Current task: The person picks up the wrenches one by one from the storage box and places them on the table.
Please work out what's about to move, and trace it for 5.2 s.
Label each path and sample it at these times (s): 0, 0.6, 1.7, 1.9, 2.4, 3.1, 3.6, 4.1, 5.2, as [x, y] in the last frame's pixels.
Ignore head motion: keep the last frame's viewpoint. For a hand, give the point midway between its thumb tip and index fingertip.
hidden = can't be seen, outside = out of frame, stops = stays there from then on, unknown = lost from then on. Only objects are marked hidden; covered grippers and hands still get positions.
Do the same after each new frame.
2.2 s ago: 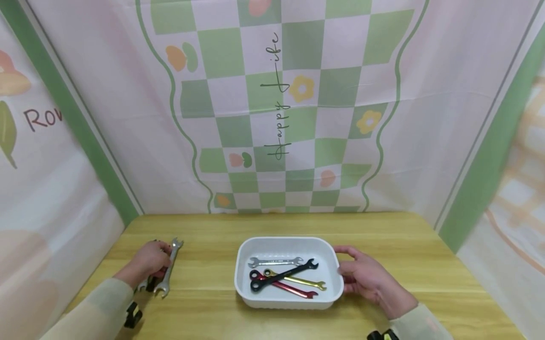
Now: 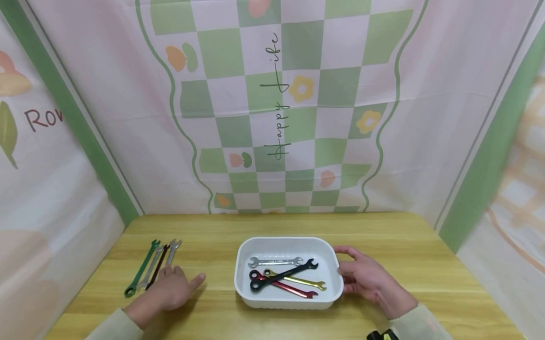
left hand: [201, 271] [221, 254] [287, 256] [290, 258] [297, 265] [299, 268] [299, 271] [299, 274] [299, 277]

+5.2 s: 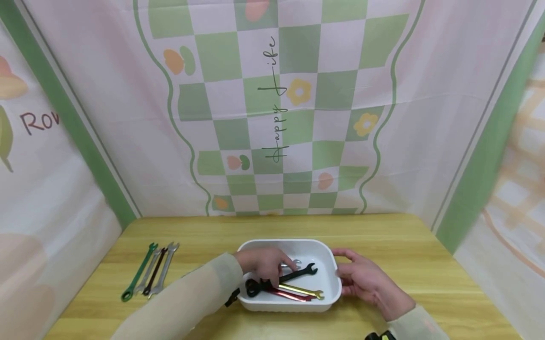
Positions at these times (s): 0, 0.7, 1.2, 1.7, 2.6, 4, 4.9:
black wrench: [282, 278] [277, 266] [277, 258] [269, 252] [226, 234] [177, 268] [177, 270]
left hand: [297, 279] [292, 267] [292, 256] [284, 248] [240, 228] [191, 258] [190, 264]

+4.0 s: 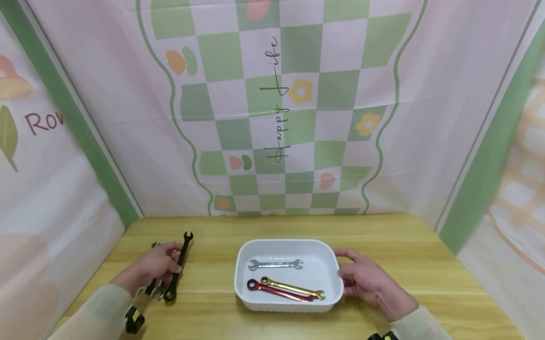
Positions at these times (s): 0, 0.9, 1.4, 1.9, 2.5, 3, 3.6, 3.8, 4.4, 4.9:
left hand: [193, 258] [192, 263] [189, 266] [188, 262] [205, 248] [238, 240] [275, 245] [287, 252] [301, 270] [304, 277]

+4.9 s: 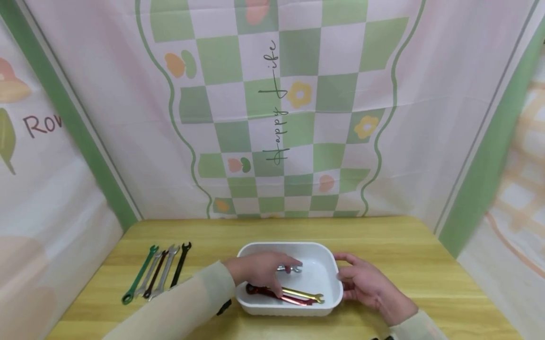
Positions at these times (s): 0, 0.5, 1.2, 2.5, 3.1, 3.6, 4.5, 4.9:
gold wrench: [292, 292] [293, 293] [292, 294] [287, 281] [280, 265] [270, 249] [226, 239] [213, 251]
left hand: [303, 280] [302, 286] [298, 296] [295, 282] [291, 266] [281, 249] [239, 239] [226, 247]

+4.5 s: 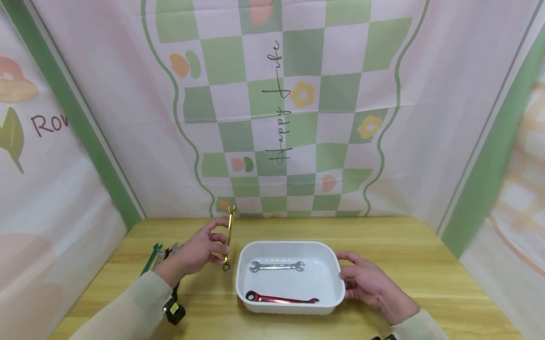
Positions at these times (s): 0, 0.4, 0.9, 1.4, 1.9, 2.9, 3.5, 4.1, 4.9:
gold wrench: [229, 238] [216, 250] [203, 263] [194, 271] [193, 272] [189, 272] stops
left hand: [242, 238] [229, 245] [213, 260] [205, 267] [203, 270] [195, 268] [227, 252] [261, 242] [295, 259]

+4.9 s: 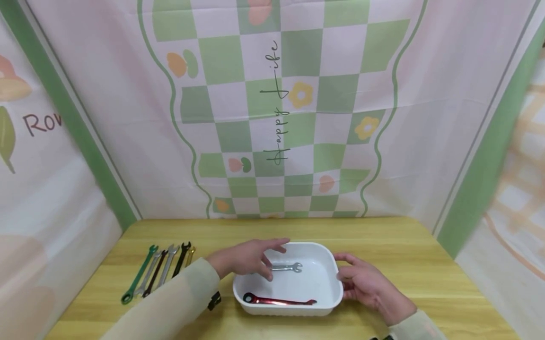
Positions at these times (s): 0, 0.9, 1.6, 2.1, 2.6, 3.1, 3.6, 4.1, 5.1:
small silver wrench: [275, 267] [275, 269] [275, 276] [275, 276] [274, 276] [273, 276] [273, 278] [276, 271] [257, 254]
left hand: [293, 260] [295, 266] [291, 274] [287, 276] [285, 277] [286, 277] [290, 278] [293, 272] [275, 246]

